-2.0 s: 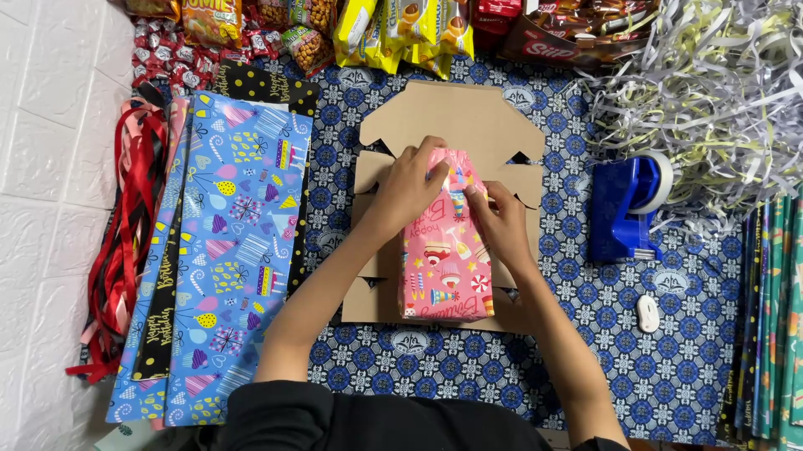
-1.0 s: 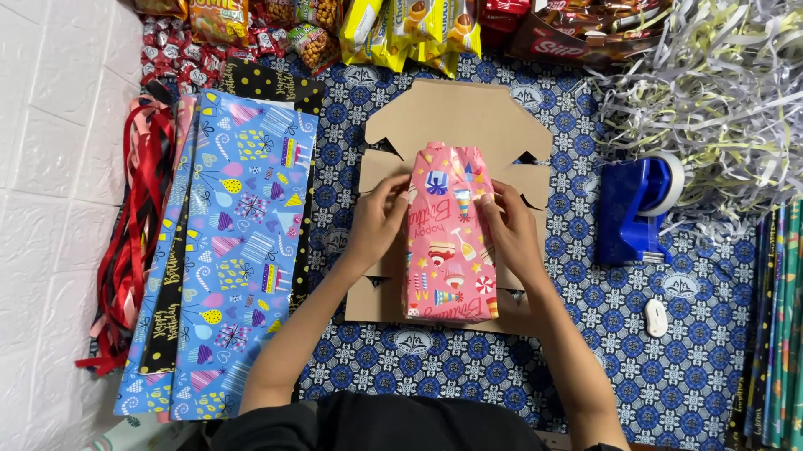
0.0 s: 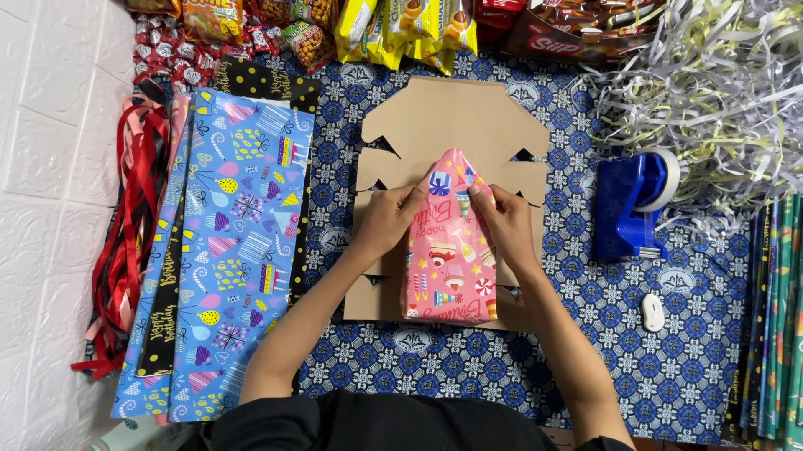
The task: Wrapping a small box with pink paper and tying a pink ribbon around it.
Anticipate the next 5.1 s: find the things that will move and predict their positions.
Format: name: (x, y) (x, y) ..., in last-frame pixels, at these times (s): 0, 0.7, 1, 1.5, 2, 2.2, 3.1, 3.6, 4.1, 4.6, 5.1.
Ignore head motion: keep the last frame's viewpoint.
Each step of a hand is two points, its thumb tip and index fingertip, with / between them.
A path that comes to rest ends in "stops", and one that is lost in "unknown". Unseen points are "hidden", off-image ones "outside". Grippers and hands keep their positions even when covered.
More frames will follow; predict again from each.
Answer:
left hand: (427, 192)/(420, 217) (432, 196)/(424, 219) (431, 197)/(419, 222) (433, 197)/(420, 223) (432, 196)/(419, 222) (431, 192)/(425, 195) (429, 189)/(437, 199) (429, 187)/(438, 194) (428, 190)/(435, 198) (425, 189)/(433, 200) (424, 193)/(428, 201)
right hand: (464, 191)/(464, 213) (444, 157)/(458, 176) (446, 153)/(449, 173) (443, 164)/(448, 181) (473, 132)/(470, 131) (501, 166)/(496, 160) (473, 190)/(471, 222) (483, 188)/(475, 190) (478, 196)/(468, 199) (479, 197)/(466, 206) (478, 200)/(480, 232)

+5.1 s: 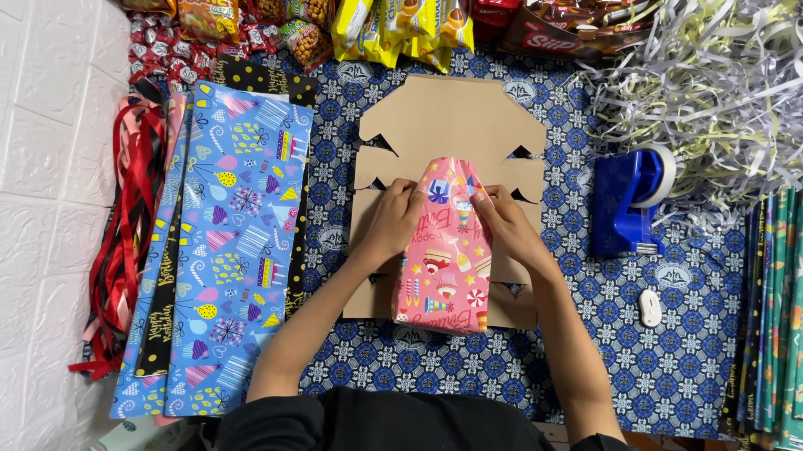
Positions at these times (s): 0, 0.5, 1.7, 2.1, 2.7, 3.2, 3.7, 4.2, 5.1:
box wrapped in pink birthday paper: (443, 254) (443, 255) (442, 256) (442, 257) (443, 259) (441, 263) (440, 267) stops
left hand: (423, 191)/(427, 199) (421, 194)/(422, 211) (420, 194)/(423, 208) (424, 195)/(424, 192) (423, 190)/(423, 203) (421, 197)/(441, 190) (426, 195)/(437, 202) (422, 187)/(431, 174) (425, 185)/(438, 204)
right hand: (476, 197)/(479, 229) (467, 199)/(472, 230) (463, 197)/(463, 224) (471, 197)/(469, 195) (471, 197)/(468, 206) (479, 208)/(458, 197) (476, 206)/(458, 204) (481, 207)/(465, 212) (457, 207)/(449, 211)

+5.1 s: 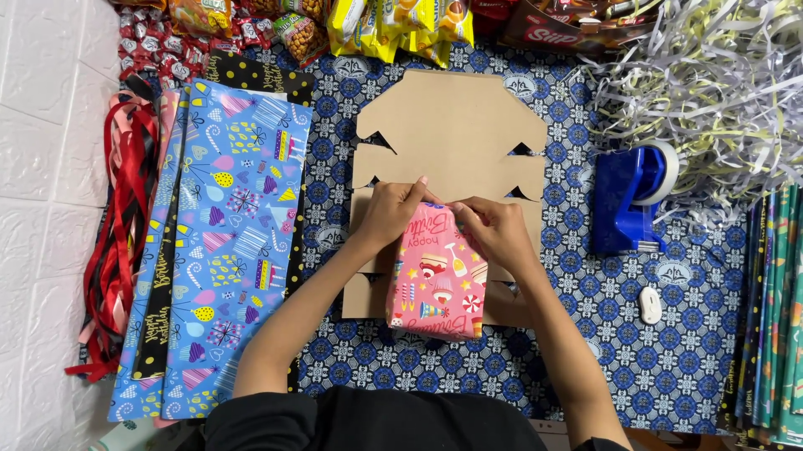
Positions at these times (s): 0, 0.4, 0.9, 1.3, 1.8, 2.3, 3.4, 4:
box wrapped in pink birthday paper: (438, 269) (438, 271) (441, 274) (440, 279) (461, 240) (460, 233) (474, 229) (476, 230)
left hand: (425, 183)/(438, 202) (422, 206)/(435, 204) (419, 208)/(427, 204) (415, 212)/(431, 213) (426, 231)/(455, 208) (433, 238)/(442, 227) (462, 253)/(463, 213) (458, 252)/(463, 214)
right hand: (458, 206)/(450, 209) (460, 204)/(457, 211) (459, 240)/(455, 213) (469, 230)/(462, 222) (495, 262)/(496, 212) (488, 274)/(479, 233) (542, 236)/(512, 203) (668, 227)/(653, 228)

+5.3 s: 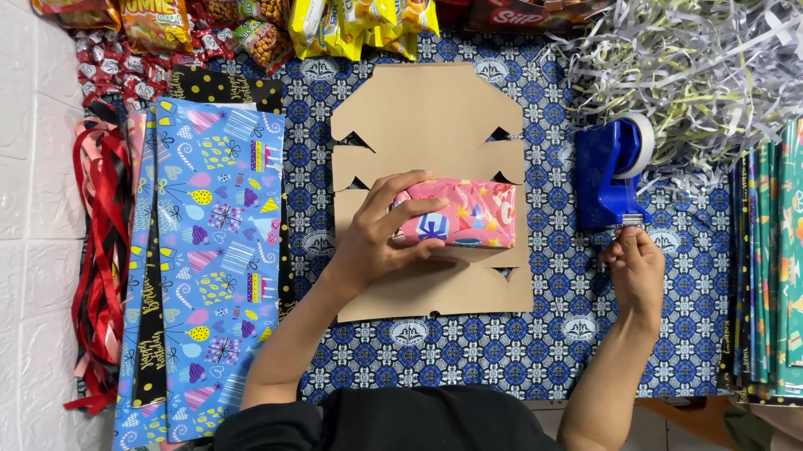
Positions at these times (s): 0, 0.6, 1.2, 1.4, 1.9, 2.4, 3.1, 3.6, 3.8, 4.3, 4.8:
piece of clear tape: (631, 224) (587, 254) (459, 187) (456, 188) (454, 189) (459, 189) (457, 190) hidden hidden hidden hidden
left hand: (440, 243)/(441, 203) (439, 245)/(441, 205) (446, 245)/(445, 203) (447, 245)/(443, 204) (447, 246)/(443, 205) (448, 245)/(444, 204) (449, 248)/(445, 205) (443, 244)/(436, 184) (439, 240)/(420, 164) (448, 214)/(447, 169) (402, 212)/(387, 157)
right hand: (629, 228)/(619, 237) (612, 254)/(601, 252) (471, 190)/(462, 183) (467, 184)/(457, 180) (462, 191)/(459, 178) (476, 177)/(471, 144) (465, 191)/(454, 180) (508, 254)/(488, 149) (496, 273)/(508, 154) (472, 233)/(486, 157) (486, 209)/(506, 142)

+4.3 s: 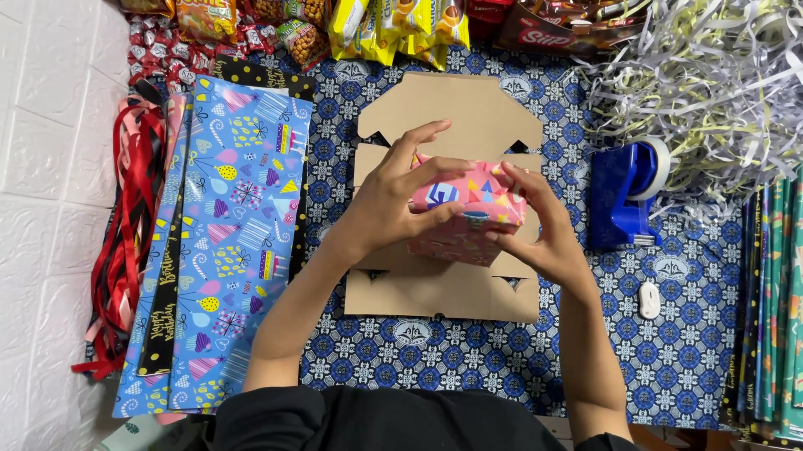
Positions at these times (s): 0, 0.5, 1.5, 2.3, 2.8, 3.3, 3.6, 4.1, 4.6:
box wrapped in pink birthday paper: (465, 209) (471, 202) (450, 213) (435, 218) stops
left hand: (465, 211)/(468, 168) (422, 203)/(413, 151) (452, 157)/(455, 128) (417, 162)/(422, 136) (412, 164)/(422, 157) (414, 167)/(420, 164) (417, 163)/(426, 161) (362, 145)/(376, 123) (403, 199)/(386, 163)
right hand: (485, 233)/(505, 161) (501, 211)/(526, 150) (480, 322)/(479, 266) (509, 210)/(495, 196) (462, 158)/(444, 156) (450, 166)/(436, 165) (459, 165)/(442, 157) (517, 161)/(500, 134) (478, 205)/(479, 175)

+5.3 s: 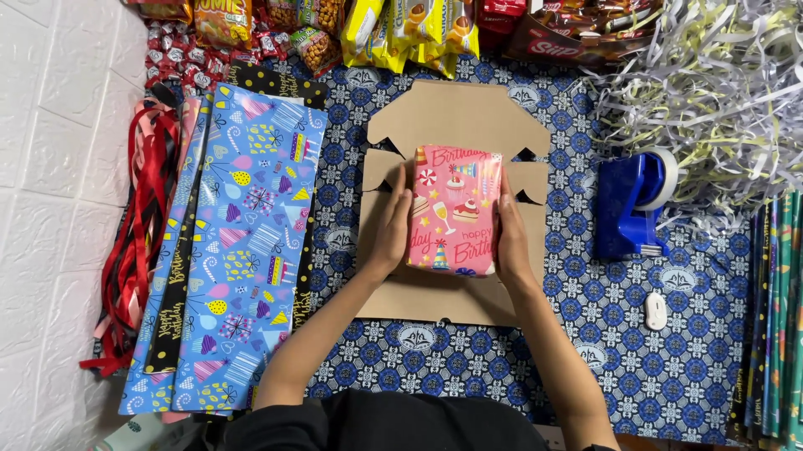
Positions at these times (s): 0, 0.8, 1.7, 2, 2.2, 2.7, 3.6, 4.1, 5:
left hand: (403, 184)/(399, 157) (417, 191)/(414, 161) (376, 174)/(386, 148) (371, 174)/(385, 152) (374, 176)/(386, 150) (412, 197)/(408, 160) (439, 199)/(443, 164) (451, 143)/(451, 141) (414, 174)/(414, 152)
right hand: (503, 197)/(502, 164) (498, 200)/(496, 172) (524, 196)/(528, 161) (525, 192)/(529, 163) (524, 192)/(529, 163) (500, 201)/(504, 169) (467, 200)/(478, 164) (462, 145)/(459, 144) (498, 184)/(494, 157)

